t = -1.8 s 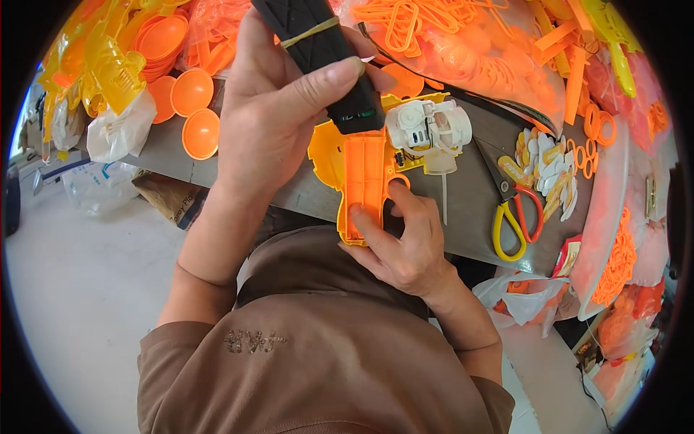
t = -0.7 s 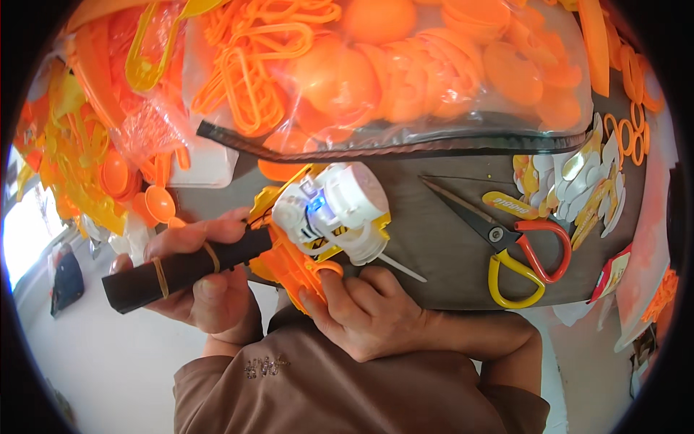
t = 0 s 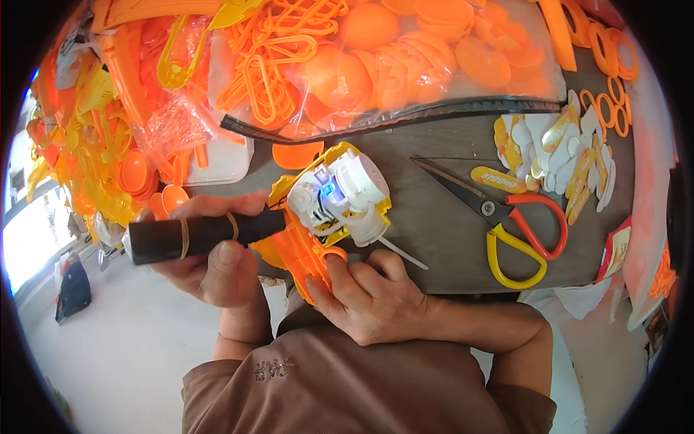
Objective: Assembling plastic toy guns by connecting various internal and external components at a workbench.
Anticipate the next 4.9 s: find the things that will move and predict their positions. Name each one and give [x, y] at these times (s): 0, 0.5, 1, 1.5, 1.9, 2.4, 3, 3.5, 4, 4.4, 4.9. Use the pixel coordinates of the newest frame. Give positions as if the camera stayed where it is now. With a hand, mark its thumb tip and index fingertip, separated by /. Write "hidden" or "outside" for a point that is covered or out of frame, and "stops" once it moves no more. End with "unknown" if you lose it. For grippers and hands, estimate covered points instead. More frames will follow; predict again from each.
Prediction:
black battery pack with rubber bands: [204, 235] [204, 243] [226, 213] [231, 238] stops
yellow and orange toy gun body: [314, 217] [321, 191] [313, 202] [284, 243] [282, 232] [282, 232] [307, 255] [314, 255] [311, 260] stops
yellow gun shell half: [114, 207] [114, 207] [114, 207] [125, 186] [189, 298] [294, 326] [309, 185] [326, 208] stops
left hand: [225, 251]/[137, 201] [220, 236]/[185, 185] [258, 205]/[228, 182] [115, 197]/[95, 193] [166, 311]/[156, 292] [292, 372]/[230, 326] [300, 232]/[258, 171] [314, 247]/[283, 189] [313, 252]/[280, 196] stops
right hand: [332, 299]/[317, 277] [334, 279]/[317, 255] [334, 279]/[337, 246] [304, 300]/[284, 290] [258, 332]/[224, 340] [364, 346]/[350, 350] [437, 180]/[430, 149] [422, 217]/[423, 177] [417, 220]/[418, 180] [412, 221]/[412, 182] [410, 221]/[410, 185]

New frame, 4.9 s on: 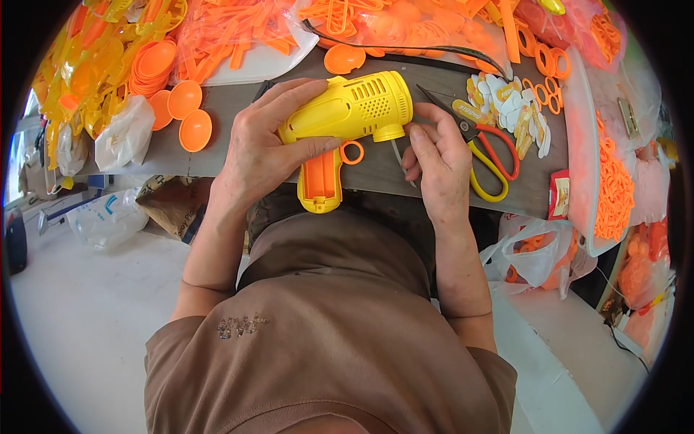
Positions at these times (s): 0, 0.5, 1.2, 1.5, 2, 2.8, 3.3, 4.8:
yellow and orange toy gun body: [324, 161] [324, 165] [339, 185] [358, 188] [368, 211] [285, 151] [272, 155] [235, 182]
yellow gun shell half: [349, 111] [352, 113] [361, 144] [364, 226] [373, 247] [253, 123] [239, 124] [188, 189]
left hand: [333, 142]/[322, 86] [333, 148]/[327, 92] [330, 181]/[334, 89] [330, 255]/[347, 174] [328, 239]/[338, 174] [282, 198]/[284, 67] [241, 189]/[272, 75] [210, 221]/[224, 112]
right hand: [413, 126]/[410, 111] [407, 128]/[406, 109] [403, 171]/[447, 108] [402, 267]/[475, 151] [363, 277]/[412, 178] [373, 236]/[436, 19] [347, 170]/[351, 111] [342, 192]/[324, 143]

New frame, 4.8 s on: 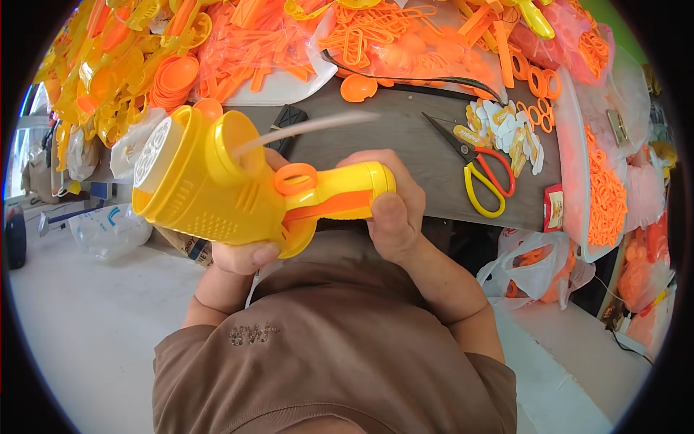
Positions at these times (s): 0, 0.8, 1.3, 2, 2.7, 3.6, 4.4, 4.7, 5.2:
yellow and orange toy gun body: [266, 195] [241, 114] [279, 138] [301, 190] [339, 220] [311, 226] [342, 203] [347, 193] [344, 206]
yellow gun shell half: [217, 201] [216, 101] [257, 121] [285, 173] [331, 220] [299, 223] [328, 196] [333, 189] [332, 201]
small orange handle end cap: hidden hidden [382, 155] [386, 234] [402, 263] [391, 255] [421, 242] [431, 232] [426, 248]
small orange ring: hidden hidden hidden hidden hidden hidden hidden [541, 124] [448, 159]
left hand: [242, 230]/[252, 132] [222, 117]/[226, 84] [266, 144]/[279, 100] [278, 203]/[310, 149] [338, 260]/[344, 183] [300, 229]/[312, 172] [326, 197]/[345, 147] [329, 173]/[350, 131] [330, 187]/[359, 143]
right hand: [365, 206]/[343, 165] [383, 122]/[385, 113] [378, 166]/[373, 130] [379, 254]/[374, 210] [374, 231]/[391, 165] [380, 182]/[375, 151] [542, 121]/[546, 116] [545, 124]/[544, 124] [446, 172]/[458, 141]

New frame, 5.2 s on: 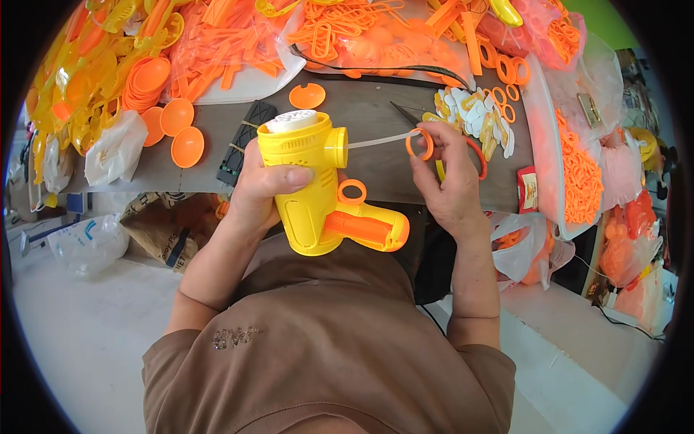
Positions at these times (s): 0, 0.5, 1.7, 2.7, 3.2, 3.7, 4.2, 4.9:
yellow and orange toy gun body: [317, 195] [323, 202] [313, 262] [352, 201] [354, 221] [347, 241] [344, 260] [342, 260]
yellow gun shell half: [305, 191] [315, 202] [304, 298] [343, 202] [349, 222] [340, 243] [338, 261] [336, 258]
small orange ring: [419, 144] [372, 165] [365, 270] [399, 192] [401, 218] [392, 245] [380, 264] [378, 252]
large orange nozzle ring: hidden hidden hidden [495, 89] [370, 178] [363, 206] [357, 233] [350, 226]
left hand: [302, 176]/[329, 133] [330, 192]/[341, 150] [331, 306]/[337, 222] [371, 219]/[370, 160] [378, 241]/[381, 188] [369, 261]/[387, 206] [360, 279]/[375, 212] [353, 276]/[359, 205]
right hand: [418, 158]/[428, 126] [372, 192]/[370, 108] [352, 284]/[368, 264] [524, 86]/[501, 80] [354, 153]/[347, 147] [385, 236]/[337, 184] [373, 255]/[336, 226] [356, 261]/[367, 229]

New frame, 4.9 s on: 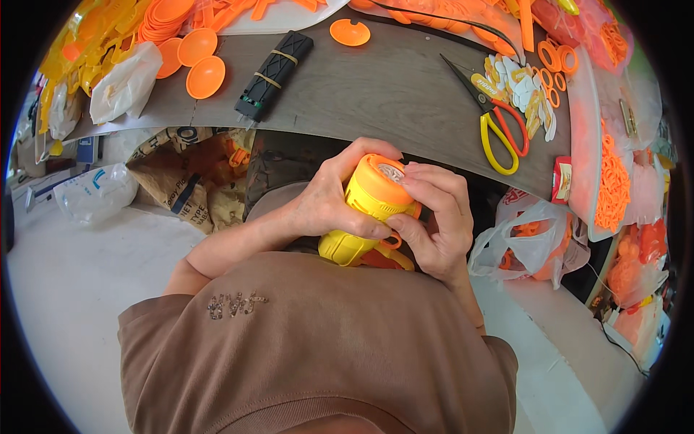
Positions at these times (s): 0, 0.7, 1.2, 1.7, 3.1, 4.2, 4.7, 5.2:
yellow and orange toy gun body: [371, 215] [418, 170] [390, 165] [379, 124] [383, 128] [397, 107] [382, 133] [349, 271]
yellow gun shell half: [364, 213] [418, 170] [393, 166] [385, 116] [388, 127] [408, 103] [384, 138] [346, 289]
small orange ring: [414, 212] [466, 195] [432, 207] [421, 155] [415, 155] [432, 148] [415, 184] [421, 157]
large orange nozzle ring: [386, 178] [475, 140] [487, 155] [460, 114] [437, 109] [483, 113] [479, 144] hidden
orange top rail strip: hidden hidden hidden hidden [373, 91] [416, 62] [387, 95] [351, 264]
orange dome cap: [205, 77] [205, 77] [205, 77] [205, 77] [205, 77] [266, 73] [306, 117] [275, 263]
left hand: [381, 236]/[397, 157] [395, 226]/[408, 128] [363, 187]/[364, 119] [300, 10]/outside [374, 159]/[370, 73] [240, 65]/[234, 58] [317, 119]/[346, 79] [324, 194]/[391, 192]
right hand: [387, 218]/[407, 183] [469, 155]/[452, 108] [498, 167]/[462, 117] [472, 106]/[446, 85] [448, 97]/[420, 82] [500, 113]/[469, 82] [485, 163]/[470, 114] [408, 307]/[415, 274]

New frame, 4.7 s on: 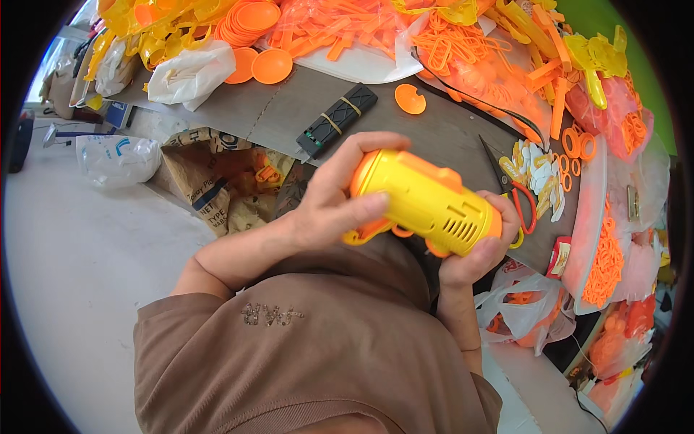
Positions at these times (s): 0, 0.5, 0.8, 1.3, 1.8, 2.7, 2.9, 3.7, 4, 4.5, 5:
yellow and orange toy gun body: [421, 202] [373, 307] [400, 232] [425, 163] [443, 155] [438, 153] [423, 150] [430, 156] [432, 156] [439, 141] [439, 141]
yellow gun shell half: [421, 206] [368, 321] [397, 243] [432, 158] [447, 151] [444, 150] [427, 145] [437, 153] [439, 152] [441, 141] [441, 141]
small orange ring: [437, 248] [444, 226] [447, 214] [452, 198] [464, 186] [461, 187] [458, 188] [452, 193] [454, 193] [456, 192] [459, 191]
large orange nozzle ring: [493, 226] hidden hidden hidden [495, 168] [492, 168] [491, 170] [484, 176] [486, 175] [489, 175] [493, 174]
orange top rail strip: [432, 171] [379, 303] [408, 196] [437, 130] [444, 121] [441, 121] [435, 119] [440, 124] [442, 125] stops
orange dome cap: [363, 174] [314, 290] [342, 198] [386, 147] [398, 139] [393, 138] [391, 139] [388, 129] [389, 126] hidden hidden
orange oval trim loop: hidden hidden hidden hidden hidden [475, 110] [431, 143] [424, 147] [426, 148] [435, 145] [435, 145]
yellow oval sticker: hidden hidden hidden hidden hidden hidden hidden hidden [505, 168] [479, 176] [435, 217]
left hand: [379, 183]/[402, 148] [373, 246]/[416, 251] [387, 117]/[433, 168] [416, 172]/[415, 120] [426, 160]/[422, 109] [426, 159]/[420, 112] [426, 163]/[422, 113] [405, 134]/[412, 112] [404, 138]/[407, 107] [465, 198]/[466, 176] [426, 228]/[404, 223]
right hand: [495, 241]/[491, 196] [410, 345]/[423, 319] [464, 269]/[466, 243] [493, 153]/[487, 152] [520, 99]/[521, 96] [491, 107]/[486, 105] [451, 139]/[450, 137] [502, 153]/[506, 144] [511, 173]/[514, 169] [490, 178]/[494, 169] [444, 232]/[452, 222]

